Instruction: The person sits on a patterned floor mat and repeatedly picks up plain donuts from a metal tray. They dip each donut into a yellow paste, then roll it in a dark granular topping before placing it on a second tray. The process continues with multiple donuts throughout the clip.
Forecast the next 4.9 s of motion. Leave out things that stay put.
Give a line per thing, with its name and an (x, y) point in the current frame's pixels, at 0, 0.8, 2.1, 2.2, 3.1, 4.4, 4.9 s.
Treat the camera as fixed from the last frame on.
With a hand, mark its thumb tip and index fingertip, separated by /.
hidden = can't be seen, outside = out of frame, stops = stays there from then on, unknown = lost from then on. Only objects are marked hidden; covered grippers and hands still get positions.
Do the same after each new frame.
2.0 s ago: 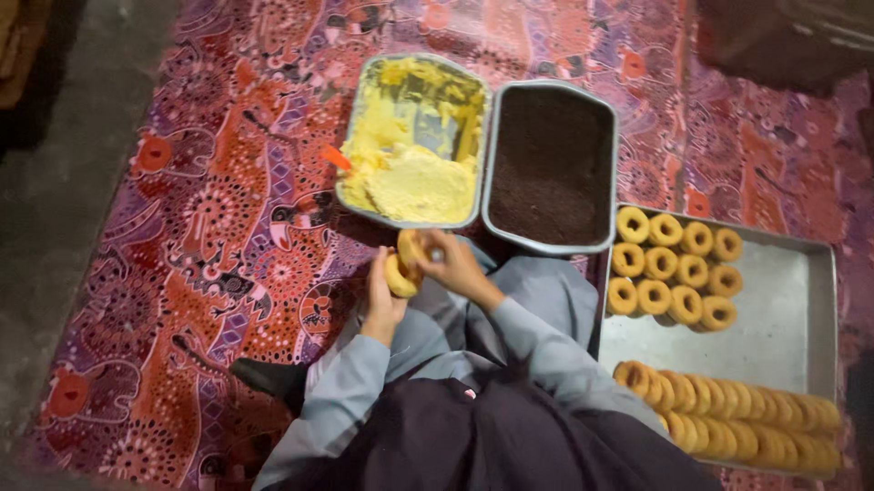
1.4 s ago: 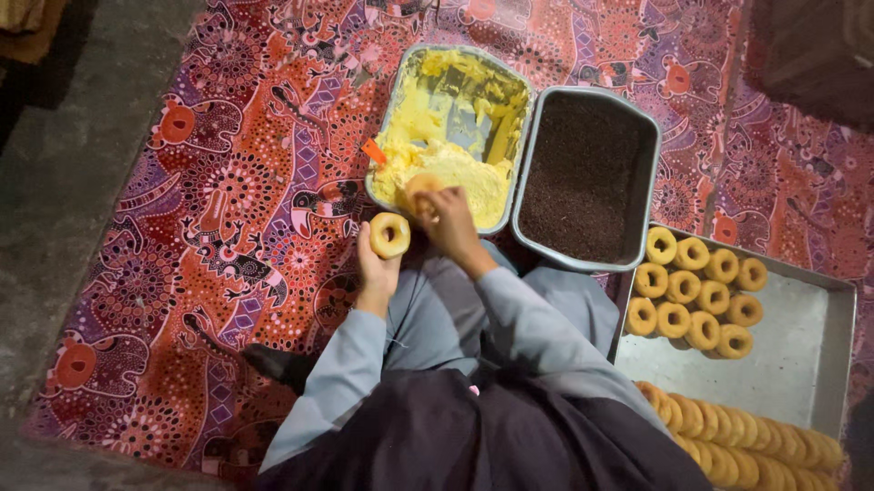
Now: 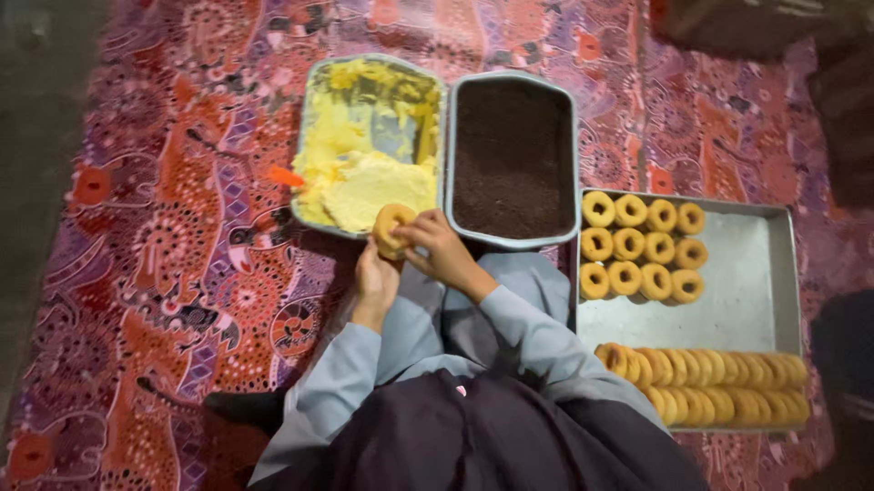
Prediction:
golden ring donut: (386, 248) (496, 188) hidden hidden hidden hidden hidden
golden ring donut: (395, 225) (536, 171) (604, 318) (600, 318) (592, 316) stops
golden ring donut: (612, 359) (612, 359) (612, 359) (612, 359) (590, 357) (331, 259) (325, 261)
golden ring donut: (631, 364) (631, 364) hidden hidden hidden (333, 217) (322, 243)
left hand: (367, 237)/(385, 221) (480, 179)/(496, 179) (496, 222)/(494, 208) (497, 225)/(494, 210) (503, 263)/(502, 248) (303, 260)/(323, 246) (309, 258)/(326, 238)
right hand: (414, 240)/(409, 222) (537, 192)/(542, 175) (602, 323)/(598, 306) (596, 319)/(592, 304) (590, 364)/(608, 350) (341, 239)/(335, 225) (340, 256)/(335, 239)

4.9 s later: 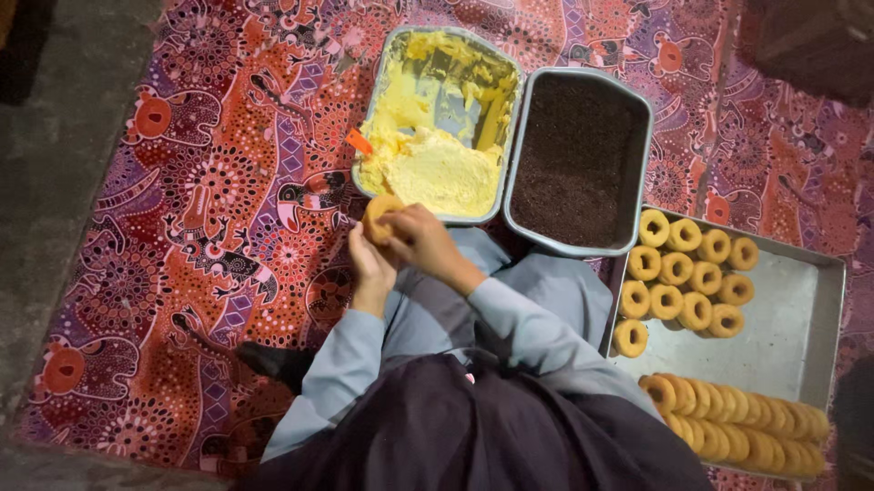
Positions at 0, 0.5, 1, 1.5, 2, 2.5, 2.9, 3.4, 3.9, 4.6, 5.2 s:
golden ring donut: (376, 232) (384, 227) (457, 213) (547, 184) (560, 197) hidden hidden hidden hidden hidden hidden
golden ring donut: (384, 214) (401, 206) (492, 193) (582, 198) (574, 176) (686, 335) (652, 332) stops
golden ring donut: (655, 393) (655, 393) (655, 393) (655, 393) (655, 393) (655, 393) (656, 386) (656, 376) (512, 257) (367, 223) (377, 228)
golden ring donut: (680, 396) (680, 396) (680, 396) (680, 396) (680, 396) hidden hidden hidden (540, 255) (395, 186) (384, 207)
left hand: (360, 226)/(380, 209) (363, 222)/(392, 207) (433, 213)/(450, 201) (548, 196)/(546, 190) (538, 179)/(555, 178) (542, 197)/(529, 180) (541, 204)/(531, 188) (533, 215)/(526, 200) (498, 232)/(527, 232) (338, 216)/(364, 208) (355, 212)/(379, 202)
right hand: (398, 230)/(397, 212) (410, 229)/(407, 211) (494, 212)/(499, 196) (604, 201)/(596, 194) (598, 186)/(612, 176) (694, 335)/(697, 328) (659, 322)/(654, 315) (662, 378)/(688, 370) (544, 252)/(559, 235) (396, 208)/(394, 191) (399, 227)/(397, 211)

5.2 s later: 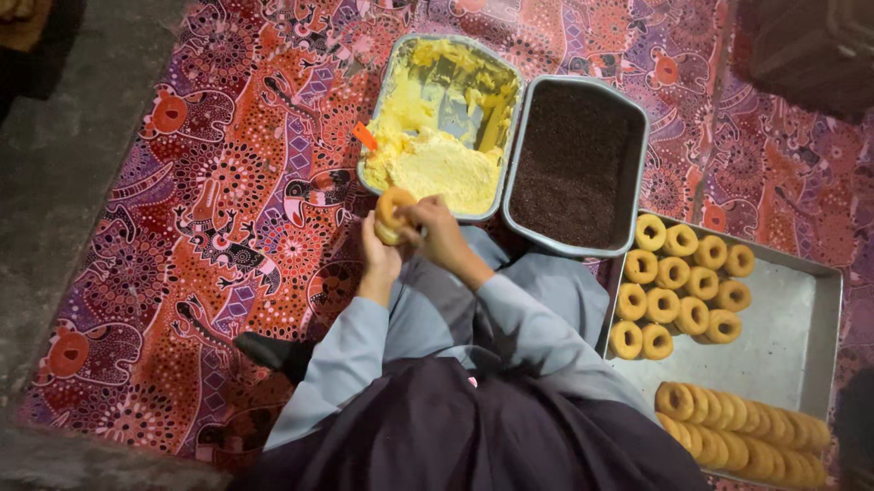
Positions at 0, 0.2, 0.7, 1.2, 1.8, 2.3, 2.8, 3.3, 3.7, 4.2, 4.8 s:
golden ring donut: (388, 230) (395, 215) (410, 214) (544, 196) (545, 201) (674, 302) hidden hidden hidden hidden hidden
golden ring donut: (396, 206) (442, 183) (455, 189) (582, 215) (579, 183) (687, 280) (688, 349) stops
golden ring donut: (672, 400) (672, 400) (672, 400) (672, 400) (672, 400) (672, 400) (672, 400) (680, 391) (638, 332) (459, 241) (378, 216)
golden ring donut: (695, 404) (695, 404) (695, 404) (695, 404) (695, 404) (695, 404) (683, 381) (670, 357) (659, 336) (474, 240) (414, 181)
left hand: (367, 213)/(390, 205) (374, 218)/(390, 204) (388, 211)/(404, 200) (535, 208)/(531, 200) (536, 187)/(554, 186) (566, 202)/(557, 178) (552, 209)/(548, 191) (548, 209)/(544, 190) (566, 246)/(567, 237) (444, 222)/(469, 211) (347, 211)/(371, 203)
right hand: (410, 226)/(408, 211) (433, 200)/(430, 190) (450, 203)/(448, 189) (579, 217)/(584, 210) (592, 198)/(604, 186) (700, 293)/(697, 286) (699, 345)/(692, 340) (685, 383)/(716, 375) (646, 334)/(679, 331) (485, 242)/(491, 224) (399, 196)/(403, 178)

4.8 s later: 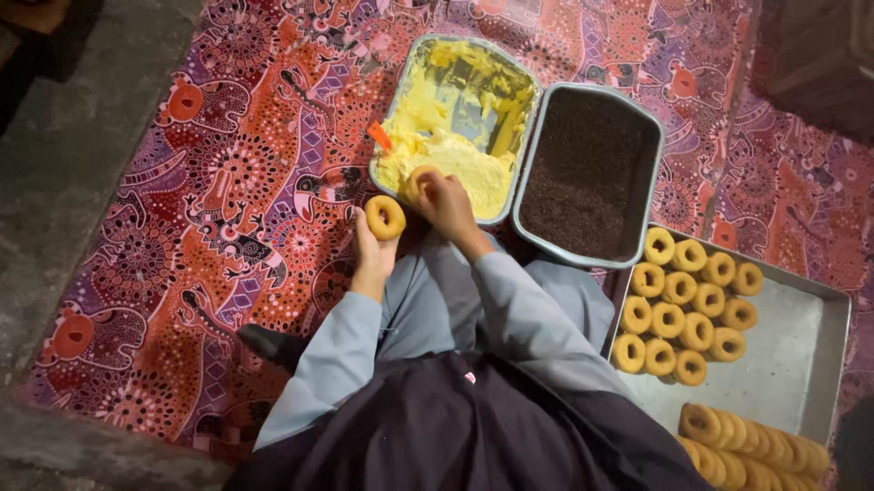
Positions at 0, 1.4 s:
golden ring donut: (384, 217) (408, 217)
golden ring donut: (425, 184) (443, 191)
left hand: (354, 211)/(378, 203) (382, 211)/(403, 198)
right hand: (410, 199)/(415, 181) (442, 209)/(443, 193)

